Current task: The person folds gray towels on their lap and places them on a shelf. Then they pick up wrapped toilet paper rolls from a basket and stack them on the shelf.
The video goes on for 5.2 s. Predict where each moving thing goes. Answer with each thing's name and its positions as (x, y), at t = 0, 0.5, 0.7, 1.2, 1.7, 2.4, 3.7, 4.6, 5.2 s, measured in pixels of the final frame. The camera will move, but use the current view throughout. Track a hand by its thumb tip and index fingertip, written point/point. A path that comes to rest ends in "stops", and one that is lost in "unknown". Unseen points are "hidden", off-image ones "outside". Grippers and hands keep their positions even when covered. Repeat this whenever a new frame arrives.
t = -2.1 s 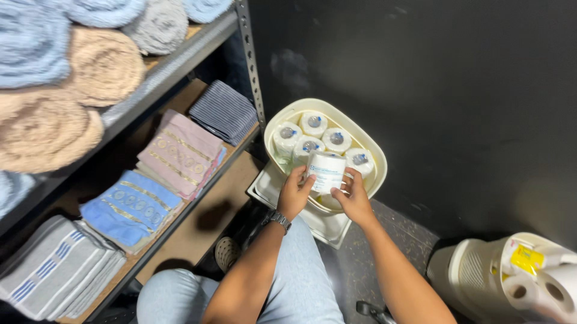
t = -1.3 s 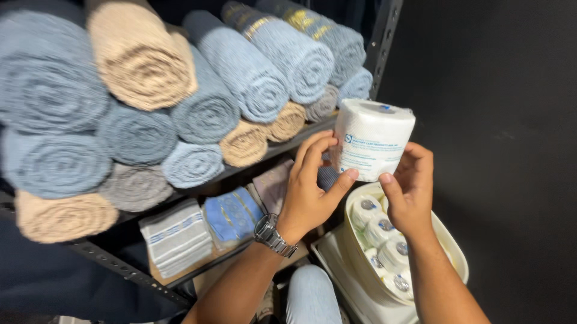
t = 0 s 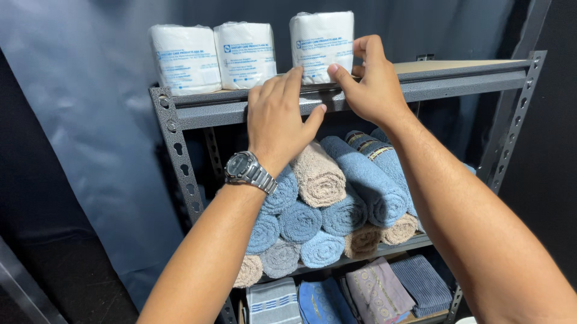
wrapped toilet paper roll: (322, 48) (306, 50) (305, 51) (300, 53) (301, 55) (295, 55) stops
left hand: (321, 105)/(301, 68) (316, 118)/(297, 81) (315, 122)/(299, 82) (316, 122)/(298, 83) (316, 123)/(298, 84) (315, 124)/(298, 83) outside/(490, 321) outside outside
right hand: (332, 66)/(350, 52) (320, 68)/(329, 57) (319, 70)/(328, 57) (315, 75)/(332, 69) (314, 79)/(334, 57) (315, 83)/(335, 54) outside/(551, 307) outside outside

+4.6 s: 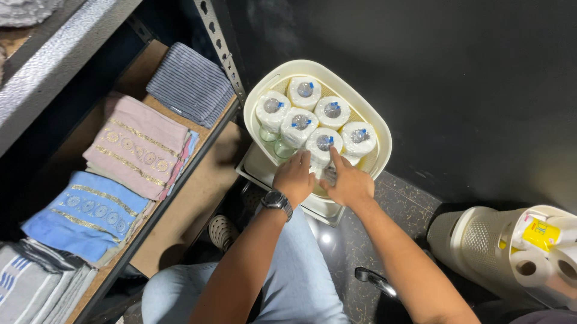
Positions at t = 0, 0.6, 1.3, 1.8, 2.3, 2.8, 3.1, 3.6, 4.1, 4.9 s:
wrapped toilet paper roll: (323, 148) (329, 150) (332, 153) (332, 156) (331, 153) (321, 98) hidden hidden hidden hidden
left hand: (313, 174)/(308, 153) (317, 159)/(312, 137) (332, 175)/(315, 131) (323, 173)/(316, 133) (324, 170)/(308, 132) (300, 135)/(288, 82) unknown
right hand: (320, 183)/(333, 149) (329, 171)/(351, 138) (343, 159)/(358, 135) (340, 173)/(356, 135) (342, 174)/(359, 143) (334, 130)/(358, 99) (271, 28)/outside unknown

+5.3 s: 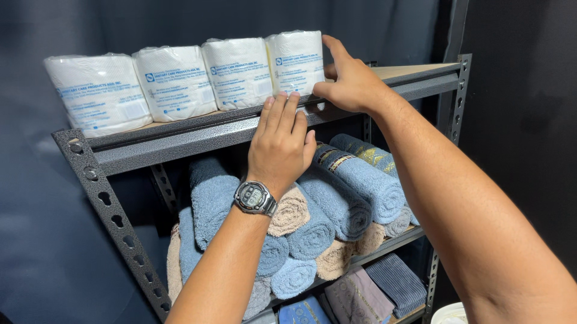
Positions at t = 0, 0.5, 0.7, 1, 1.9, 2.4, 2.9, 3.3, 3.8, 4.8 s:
left hand: (311, 129)/(303, 112) (311, 131)/(302, 110) (311, 132)/(302, 110) (311, 131)/(303, 110) (316, 132)/(307, 115) (437, 259)/(450, 224) outside outside outside outside
right hand: (318, 89)/(322, 36) (313, 92)/(314, 45) (316, 104)/(316, 43) (324, 112)/(332, 45) (339, 116)/(338, 58) (437, 238)/(429, 204) outside outside outside outside

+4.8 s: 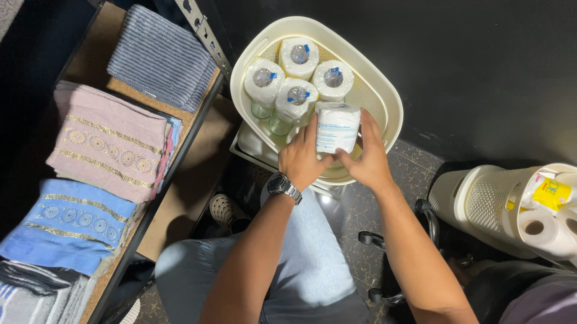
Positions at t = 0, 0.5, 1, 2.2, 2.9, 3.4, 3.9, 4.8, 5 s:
wrapped toilet paper roll: (337, 129) (337, 126) (337, 112) hidden hidden hidden hidden hidden hidden
left hand: (334, 158)/(314, 114) (324, 149)/(310, 109) (308, 130)/(304, 102) unknown

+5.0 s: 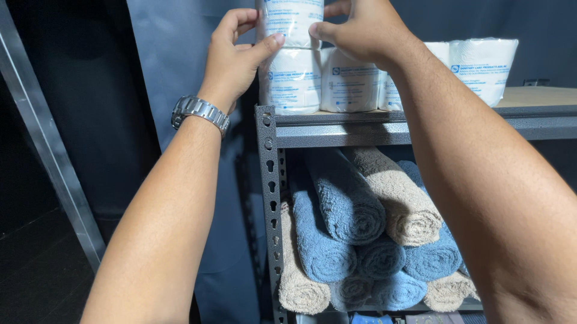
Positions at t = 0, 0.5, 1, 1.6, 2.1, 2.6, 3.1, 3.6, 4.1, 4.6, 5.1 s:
wrapped toilet paper roll: (291, 19) (293, 17) (291, 12) (293, 13) (292, 11) (300, 33) (300, 33) hidden hidden hidden hidden
left hand: (281, 39)/(264, 18) (277, 35)/(247, 11) (276, 38)/(265, 39) (278, 45)/(267, 39) (272, 44)/(256, 34) (307, 76)/(283, 79) (510, 301)/(493, 305) outside outside outside outside
right hand: (313, 29)/(317, 7) (321, 22)/(326, 15) (313, 45)/(335, 0) (314, 47)/(331, 4) (320, 47)/outside (385, 62)/(373, 40) (534, 172)/(533, 188) outside outside outside outside

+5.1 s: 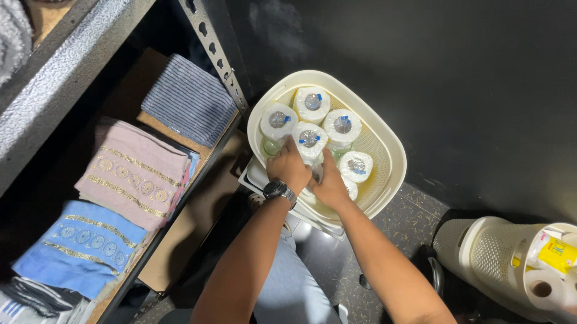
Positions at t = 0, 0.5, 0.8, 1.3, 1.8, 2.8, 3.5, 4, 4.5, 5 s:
wrapped toilet paper roll: (309, 142) (315, 156) (336, 169) (339, 174) (342, 176) (340, 176) (318, 155) hidden hidden hidden
left hand: (302, 166)/(288, 137) (304, 169)/(303, 148) (329, 189)/(318, 153) (335, 191)/(319, 150) (334, 197)/(322, 153) (331, 172)/(317, 159) (294, 193)/(272, 136) unknown
right hand: (306, 175)/(326, 148) (318, 173)/(332, 153) (342, 183)/(361, 157) (349, 184)/(365, 158) (359, 176)/(362, 159) (354, 188)/(366, 158) (347, 173)/(360, 131) unknown

